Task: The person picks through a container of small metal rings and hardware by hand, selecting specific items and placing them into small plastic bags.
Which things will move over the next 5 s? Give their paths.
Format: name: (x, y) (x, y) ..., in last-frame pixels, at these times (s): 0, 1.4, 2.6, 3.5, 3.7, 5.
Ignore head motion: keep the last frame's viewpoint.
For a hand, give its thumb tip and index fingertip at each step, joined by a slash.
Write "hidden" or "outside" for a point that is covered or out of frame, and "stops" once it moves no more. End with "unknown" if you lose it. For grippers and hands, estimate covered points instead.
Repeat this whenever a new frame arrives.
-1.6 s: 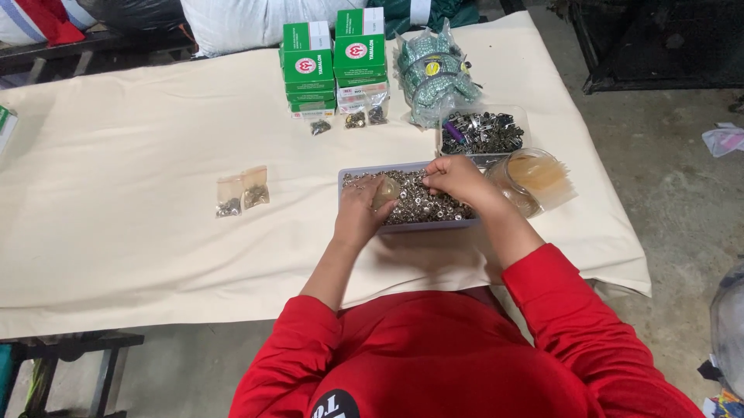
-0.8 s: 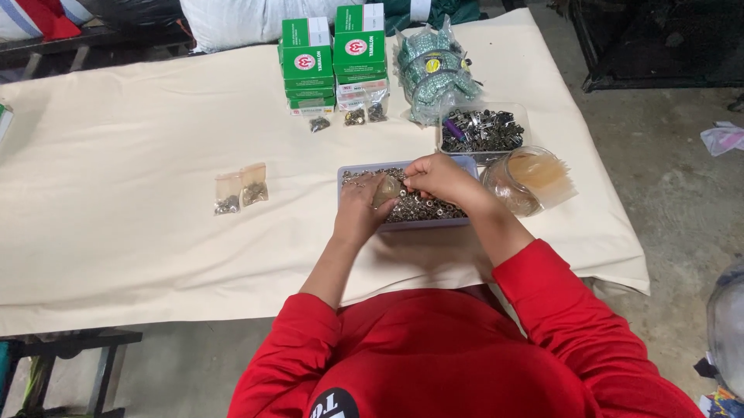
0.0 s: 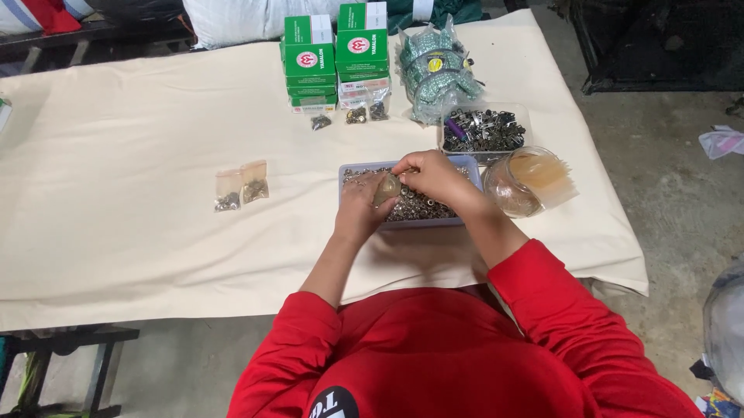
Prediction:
right hand: (405, 178)/(397, 173) (422, 178)/(421, 170) (400, 178)/(397, 169) (399, 183)/(395, 173) (401, 179)/(396, 171) (409, 179)/(406, 171)

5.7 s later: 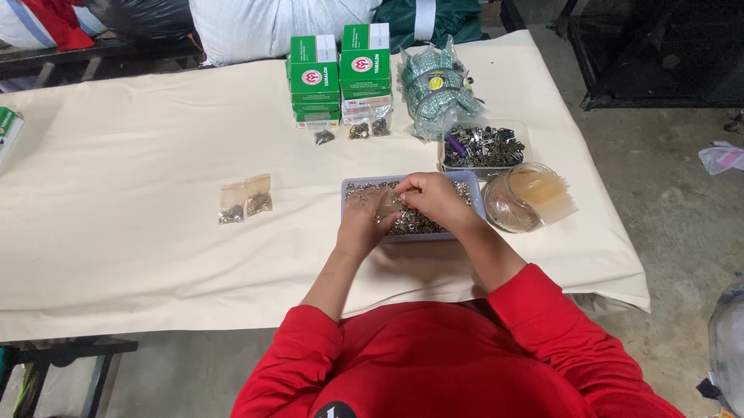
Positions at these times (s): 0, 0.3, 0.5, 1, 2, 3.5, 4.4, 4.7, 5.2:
right hand: (405, 195)/(398, 191) (407, 192)/(399, 187) (404, 195)/(396, 191) (414, 193)/(405, 191) (404, 197)/(400, 186) (431, 217)/(429, 213) (408, 195)/(402, 190) (408, 197)/(401, 189) (403, 195)/(395, 192)

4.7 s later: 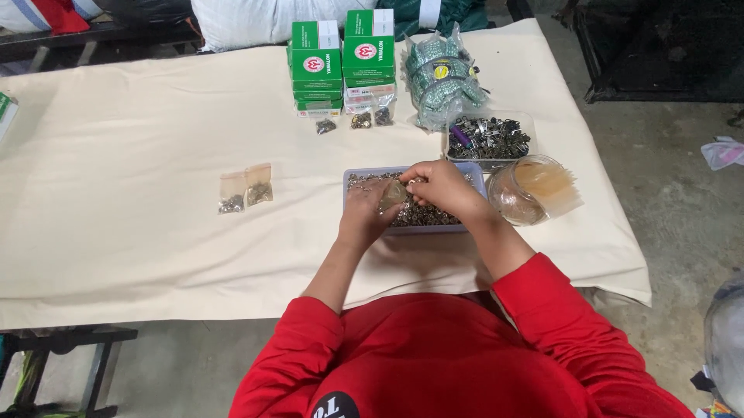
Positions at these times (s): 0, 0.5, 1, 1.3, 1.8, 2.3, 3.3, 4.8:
left hand: (401, 207)/(389, 179) (400, 206)/(391, 178) (399, 207)/(390, 179) (399, 207)/(389, 179) (399, 207)/(389, 179) (399, 208)/(389, 179) (400, 207)/(390, 179) (420, 221)/(425, 204)
right hand: (412, 188)/(404, 180) (406, 186)/(398, 182) (419, 212)/(417, 203) (417, 198)/(416, 194) (410, 186)/(403, 180) (405, 184)/(398, 179) (400, 187)/(394, 185) (403, 182)/(405, 187)

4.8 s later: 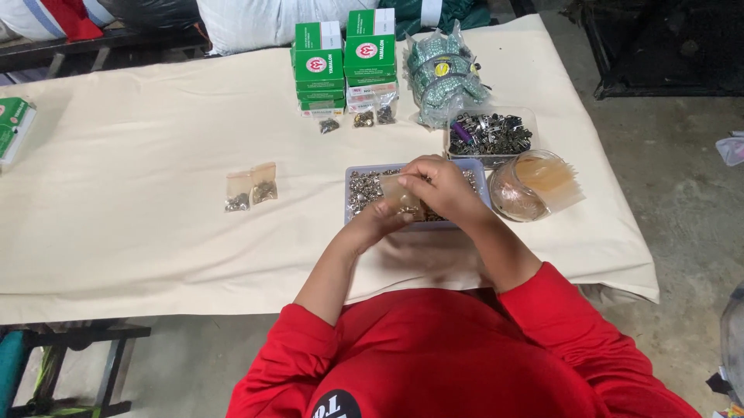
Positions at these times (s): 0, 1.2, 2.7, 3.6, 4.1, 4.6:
small clear plastic zip bag: (401, 197) (252, 206) stops
small clear plastic zip bag: hidden (539, 178) (415, 216) (406, 273) (375, 192) (386, 184)
left hand: (419, 218)/(425, 201) (274, 184)/(243, 165) (427, 220)/(430, 220) (417, 278)/(429, 258) (382, 191)/(378, 166) (398, 191)/(387, 165)
right hand: (402, 179)/(404, 185) (544, 172)/(533, 150) (420, 222)/(413, 207) (417, 269)/(410, 272) (432, 206)/(430, 187) (427, 212)/(422, 205)

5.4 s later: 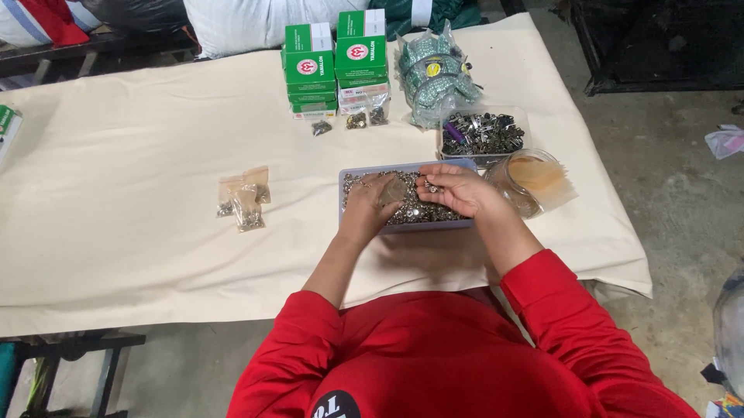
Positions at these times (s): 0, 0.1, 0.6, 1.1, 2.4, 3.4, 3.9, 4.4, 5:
handful of small metal rings: (431, 187) (430, 185) (410, 179) (408, 183) (419, 179) (409, 181) (418, 179) (417, 182) (411, 177)
right hand: (427, 178)/(422, 171) (426, 178)/(421, 170) (403, 186)/(396, 174) (407, 184)/(400, 175) (418, 177)/(411, 168) (408, 184)/(399, 174) (419, 177)/(412, 166) (418, 178)/(408, 167) (414, 186)/(398, 169)

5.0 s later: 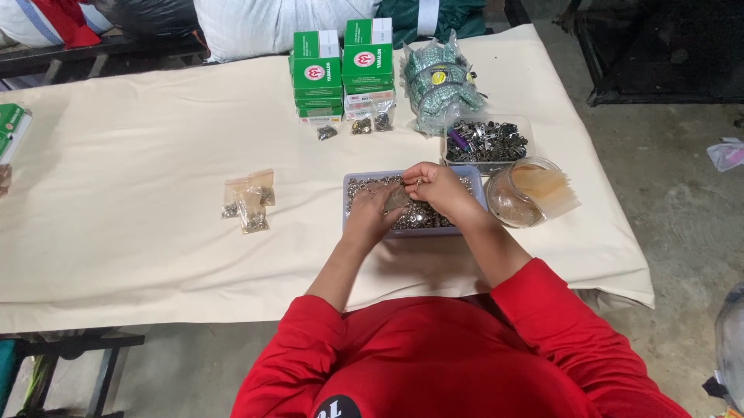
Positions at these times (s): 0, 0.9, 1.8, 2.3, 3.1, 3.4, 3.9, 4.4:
right hand: (418, 191)/(403, 175) (422, 185)/(412, 170) (428, 185)/(415, 164) (412, 191)/(399, 179) (424, 216)/(420, 204) (424, 213)/(422, 208) (432, 187)/(425, 177) (411, 184)/(406, 178)

